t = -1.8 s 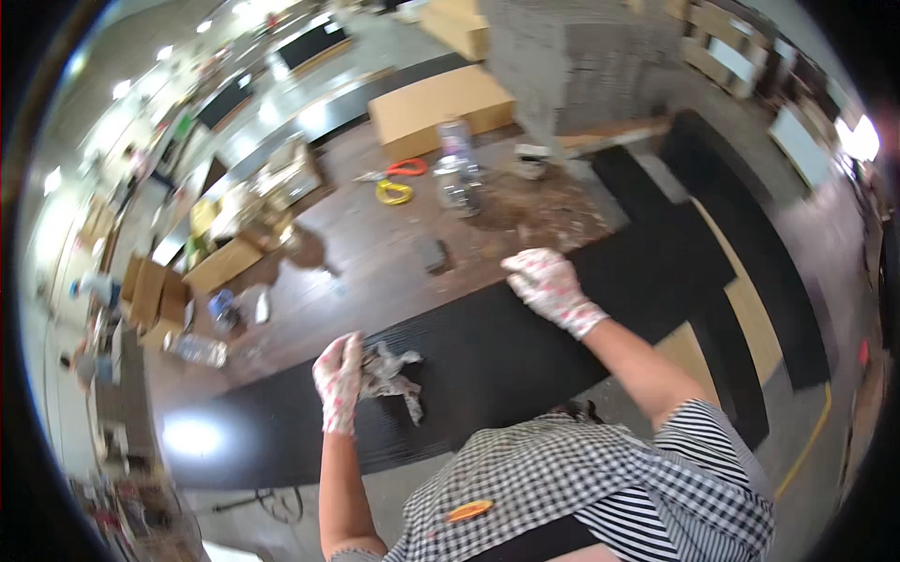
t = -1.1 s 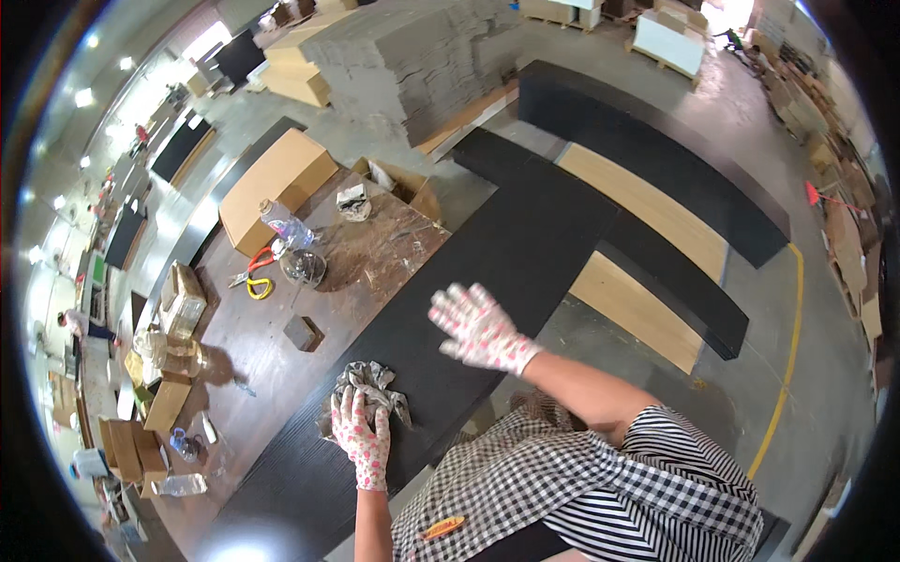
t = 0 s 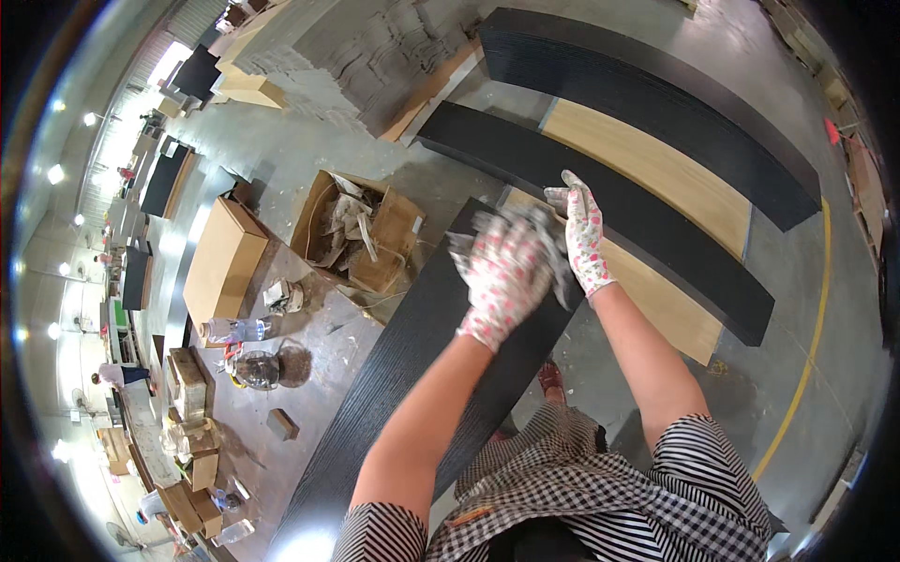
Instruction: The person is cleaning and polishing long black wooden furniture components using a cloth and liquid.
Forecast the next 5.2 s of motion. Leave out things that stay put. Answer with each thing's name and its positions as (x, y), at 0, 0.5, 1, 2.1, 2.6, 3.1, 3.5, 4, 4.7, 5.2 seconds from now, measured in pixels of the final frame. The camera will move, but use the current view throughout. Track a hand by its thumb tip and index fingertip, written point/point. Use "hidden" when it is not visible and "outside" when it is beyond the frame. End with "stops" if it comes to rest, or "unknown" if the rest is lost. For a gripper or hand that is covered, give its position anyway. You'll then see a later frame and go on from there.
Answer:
crumpled gray rag: (517, 246) (429, 448) (437, 464) (486, 371) (329, 515) (354, 465) (355, 463) (353, 463) (331, 453) (388, 478)
left hand: (541, 270)/(535, 235) (449, 475)/(432, 448) (459, 486)/(443, 465) (514, 394)/(495, 369) (338, 509)/(322, 504) (374, 480)/(351, 468) (378, 480)/(351, 466) (374, 479)/(349, 466) (354, 452)/(337, 434) (412, 489)/(384, 474)
right hand: (570, 188)/(562, 174) (546, 205)/(542, 192) (556, 204)/(549, 189) (545, 200)/(540, 185) (495, 256)/(483, 231) (472, 376)/(473, 364) (460, 385)/(460, 378) (437, 388)/(437, 381) (480, 309)/(474, 299) (444, 322)/(432, 316)

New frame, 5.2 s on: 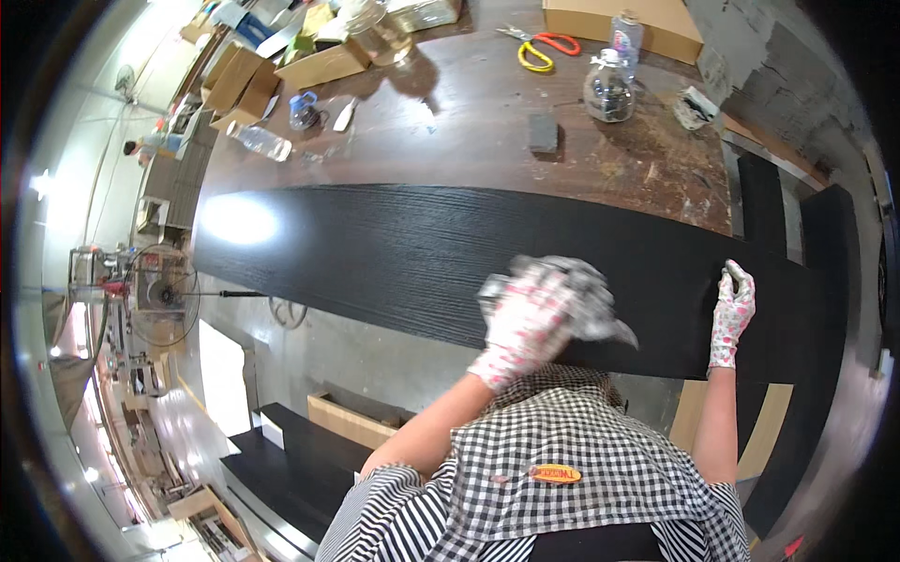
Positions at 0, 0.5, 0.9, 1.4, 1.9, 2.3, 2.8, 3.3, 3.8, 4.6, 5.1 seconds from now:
crumpled gray rag: (565, 295) (535, 291) (263, 237) (331, 197) (396, 242) (232, 242) (251, 197) (284, 240) (276, 234) (223, 205) (254, 212)
left hand: (566, 326)/(572, 288) (538, 326)/(541, 287) (265, 233)/(269, 228) (336, 214)/(332, 200) (391, 270)/(395, 247) (237, 246)/(240, 242) (258, 201)/(257, 191) (283, 256)/(282, 235) (278, 256)/(273, 238) (225, 211)/(223, 201) (252, 230)/(253, 215)
right hand: (724, 276)/(727, 264) (604, 254)/(607, 228) (622, 257)/(623, 231) (637, 263)/(633, 239) (522, 241)/(513, 213) (465, 231)/(461, 204) (408, 230)/(401, 205) (411, 226)/(403, 201) (372, 238)/(366, 209) (356, 240)/(350, 216) (348, 242)/(342, 218)

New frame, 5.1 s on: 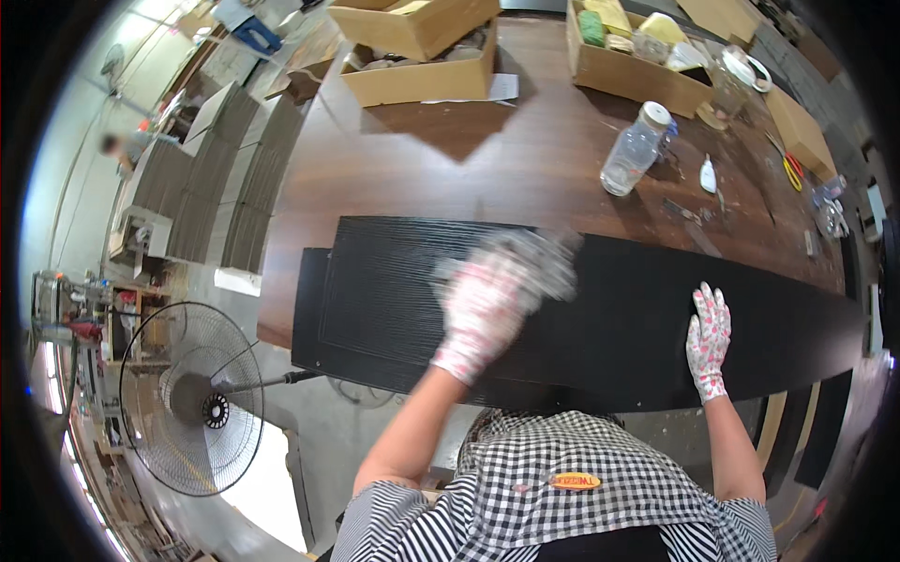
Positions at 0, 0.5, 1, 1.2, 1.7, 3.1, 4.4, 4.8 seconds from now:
crumpled gray rag: (523, 264) (605, 301) (380, 297) (335, 275) (321, 290) (364, 280) (542, 289) (543, 291)
clear plastic bottle with white cap: (633, 150) (633, 150) (633, 150) (633, 150) (633, 150) (637, 147) (660, 293) (651, 294)
left hand: (515, 297)/(520, 268) (592, 332)/(605, 303) (385, 331)/(375, 304) (338, 308)/(322, 287) (328, 317)/(310, 303) (379, 314)/(358, 296) (516, 288)/(527, 264) (517, 287)/(535, 266)
right hand: (696, 321)/(696, 294) (697, 315)/(703, 292) (695, 315)/(701, 295) (696, 315)/(700, 296) (688, 324)/(694, 299) (611, 194)/(657, 158) (647, 356)/(628, 267) (676, 327)/(667, 265)

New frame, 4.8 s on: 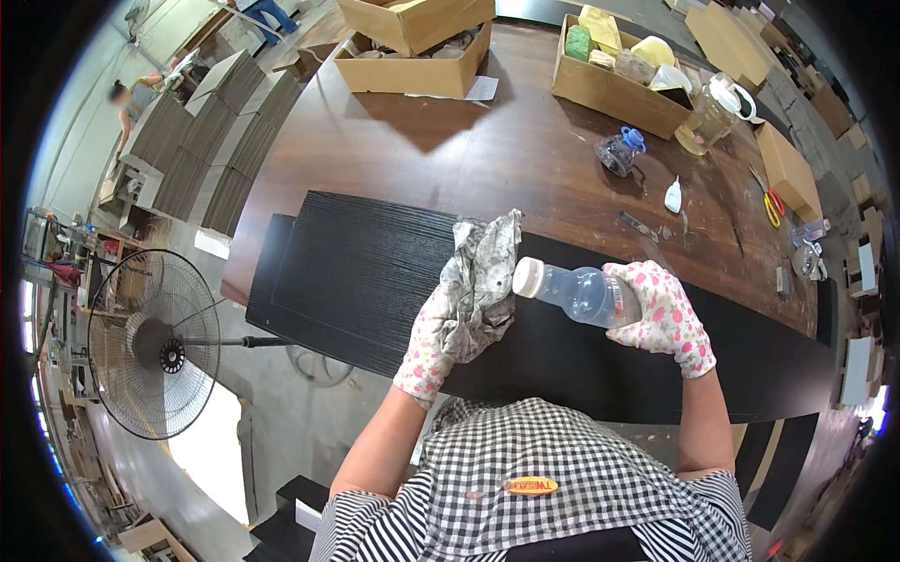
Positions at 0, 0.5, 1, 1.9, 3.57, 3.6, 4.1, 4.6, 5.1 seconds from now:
crumpled gray rag: (481, 281) (490, 299) (472, 297) (522, 282) (684, 319) (686, 318) (697, 309) (697, 326) (723, 329)
clear plastic bottle with white cap: (579, 292) (562, 299) (548, 317) (682, 243) (665, 182) stops
left hand: (454, 273)/(477, 257) (466, 296)/(485, 278) (448, 302)/(454, 287) (497, 283)/(510, 268) (670, 335)/(680, 321) (675, 335)/(684, 320) (689, 331)/(693, 314) (687, 348)/(699, 337) (713, 350)/(724, 329)
right hand: (614, 335)/(609, 271) (601, 330)/(588, 273) (564, 345)/(561, 295) (633, 261)/(675, 234) (729, 386)/(744, 376) (733, 384)/(748, 373) (743, 377)/(757, 365) (742, 383)/(757, 370) (755, 387)/(767, 374)

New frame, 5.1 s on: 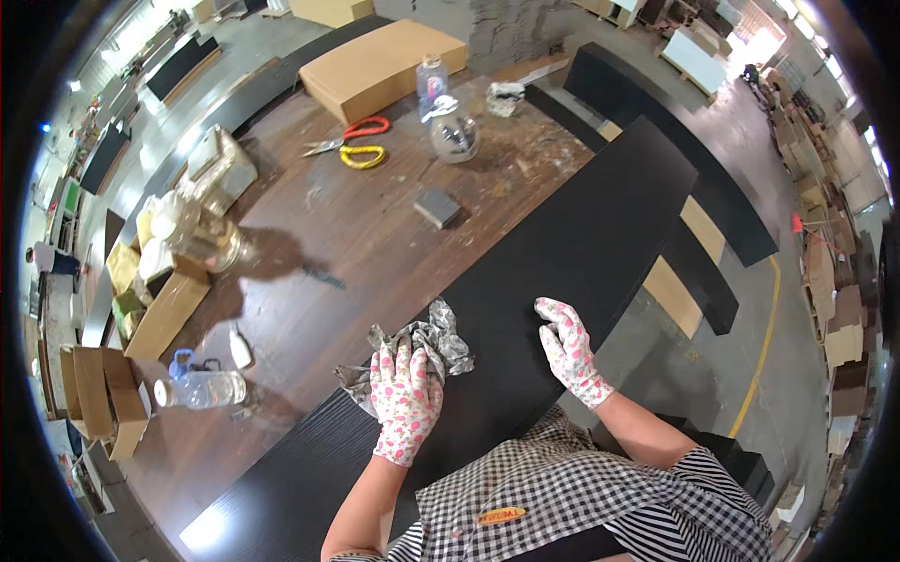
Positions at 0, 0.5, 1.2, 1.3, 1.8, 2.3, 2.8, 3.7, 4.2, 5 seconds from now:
crumpled gray rag: (419, 351) (549, 245) (579, 230) (568, 221) (696, 275) (606, 251) (600, 258) (600, 248) (598, 244) (642, 141)
gray sanding block: (506, 90) (506, 90) (572, 89) (619, 111) (715, 216) (682, 174) (676, 165) (635, 126) (664, 163) (706, 233)
left hand: (430, 383)/(418, 353) (561, 271)/(557, 246) (592, 257)/(585, 230) (581, 246)/(568, 220) (688, 278)/(688, 267) (618, 269)/(610, 260) (610, 275)/(603, 260) (604, 265)/(605, 248) (604, 263)/(603, 246) (647, 151)/(646, 139)
right hand: (540, 331)/(537, 309) (564, 166)/(559, 150) (570, 102)/(567, 84) (619, 123)/(616, 111) (715, 229)/(716, 218) (684, 188)/(683, 175) (679, 178)/(676, 165) (634, 135)/(630, 124) (666, 173)/(661, 160) (707, 243)/(708, 233)

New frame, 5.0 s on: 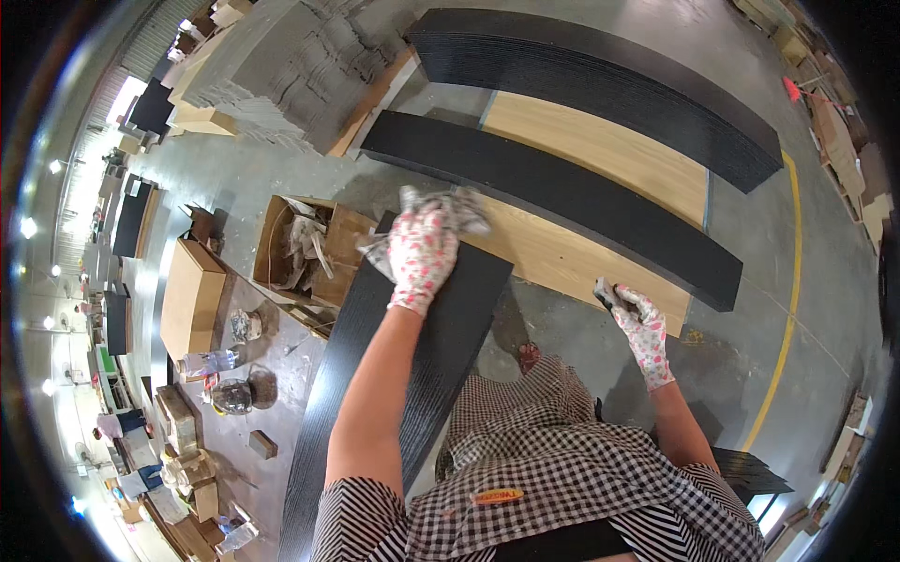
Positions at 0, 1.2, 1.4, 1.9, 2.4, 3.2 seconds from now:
crumpled gray rag: (433, 222) (437, 394) (429, 409) (310, 417) (308, 422) (301, 460)
gray sanding block: (609, 296) (528, 239) (490, 320) (476, 351) (450, 403) (374, 506)
left hand: (449, 233)/(441, 211) (461, 415)/(467, 402) (440, 427)/(441, 418) (313, 437)/(302, 425) (314, 436)/(302, 425) (313, 470)/(302, 460)
right hand: (612, 312)/(617, 290) (529, 259)/(532, 232) (492, 340)/(492, 316) (478, 368)/(477, 349) (453, 416)/(450, 403) (387, 516)/(381, 509)

